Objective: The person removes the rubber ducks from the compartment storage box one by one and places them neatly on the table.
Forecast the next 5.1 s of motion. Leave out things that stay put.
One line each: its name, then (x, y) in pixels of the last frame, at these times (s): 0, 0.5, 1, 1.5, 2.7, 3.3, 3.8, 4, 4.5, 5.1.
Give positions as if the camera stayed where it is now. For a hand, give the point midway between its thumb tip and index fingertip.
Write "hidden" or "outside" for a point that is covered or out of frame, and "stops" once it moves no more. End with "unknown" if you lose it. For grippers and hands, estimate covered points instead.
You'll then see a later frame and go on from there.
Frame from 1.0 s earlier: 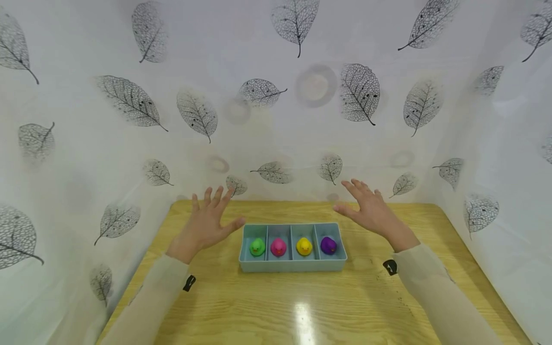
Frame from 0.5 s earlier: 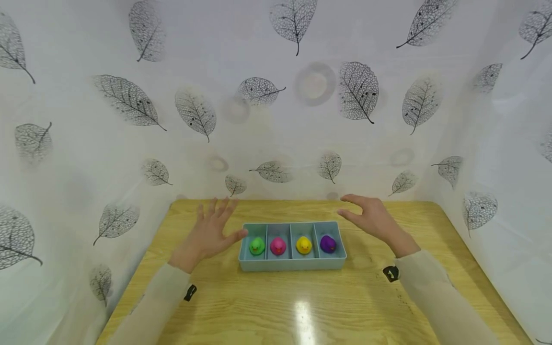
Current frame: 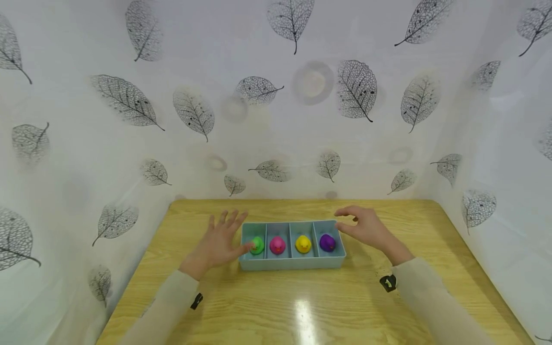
right hand: (335, 221) (331, 232) (328, 238) (327, 242) (326, 241) (324, 241) (324, 240) (324, 241) (323, 241) (326, 234)

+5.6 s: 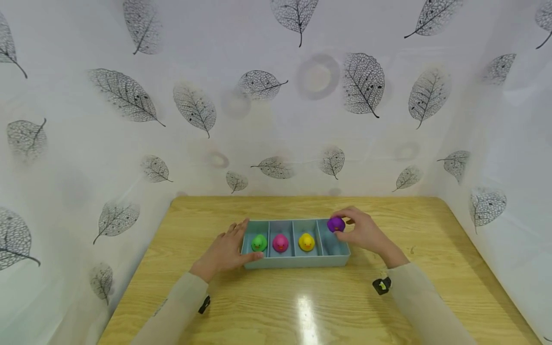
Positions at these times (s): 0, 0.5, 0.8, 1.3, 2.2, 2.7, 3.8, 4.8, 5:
purple rubber duck: (336, 224) (346, 223) (355, 223) (363, 227) (366, 232) stops
right hand: (333, 227) (344, 226) (353, 225) (362, 227) (364, 234) (364, 235) (364, 234) (335, 221) (330, 224)

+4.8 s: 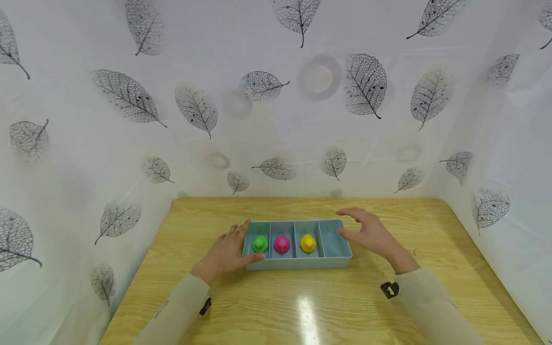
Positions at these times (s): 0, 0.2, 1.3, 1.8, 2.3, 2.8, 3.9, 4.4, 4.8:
yellow rubber duck: (308, 243) (308, 243) (308, 243) (308, 243) (308, 243) (308, 243) (308, 244) (311, 237) (316, 230)
right hand: (336, 222) (331, 225) (311, 239) (309, 242) (308, 243) (306, 244) (305, 243) (310, 240) (314, 233)

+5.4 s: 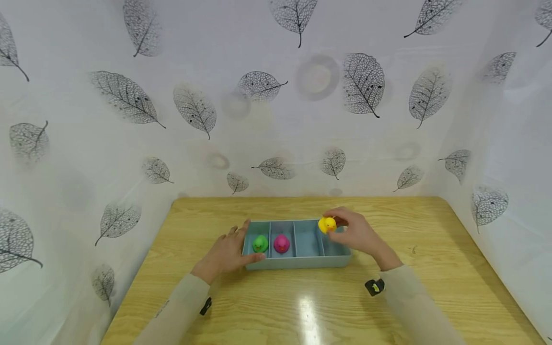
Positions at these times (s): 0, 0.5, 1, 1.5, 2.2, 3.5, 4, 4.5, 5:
yellow rubber duck: (327, 224) (343, 222) (358, 221) (372, 222) (384, 225) (384, 233) stops
right hand: (324, 226) (340, 223) (356, 221) (371, 222) (383, 223) (383, 232) (383, 233) (383, 233) (375, 218)

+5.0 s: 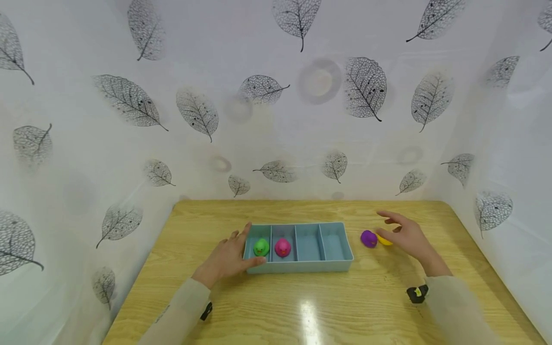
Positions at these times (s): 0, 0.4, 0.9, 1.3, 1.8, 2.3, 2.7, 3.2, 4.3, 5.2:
right hand: (377, 222) (356, 218) (331, 224) (319, 227) (303, 235) (293, 240) (288, 242) (284, 245) (280, 249) (280, 242)

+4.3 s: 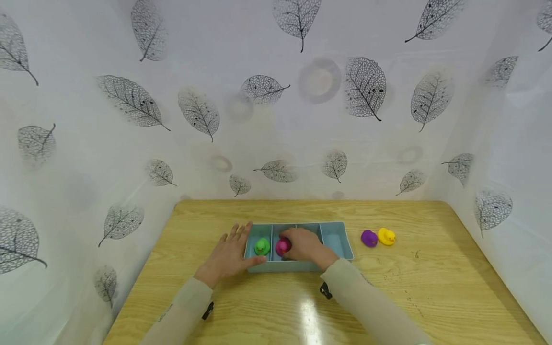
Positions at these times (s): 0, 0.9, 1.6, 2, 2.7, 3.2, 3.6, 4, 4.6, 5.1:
pink rubber duck: (283, 246) (282, 242) (293, 233) (303, 231) (321, 226) (332, 223) (343, 221) (355, 221) (379, 220) (394, 220)
right hand: (280, 248) (281, 242) (292, 234) (301, 231) (319, 227) (330, 224) (342, 223) (354, 221) (378, 220) (392, 220)

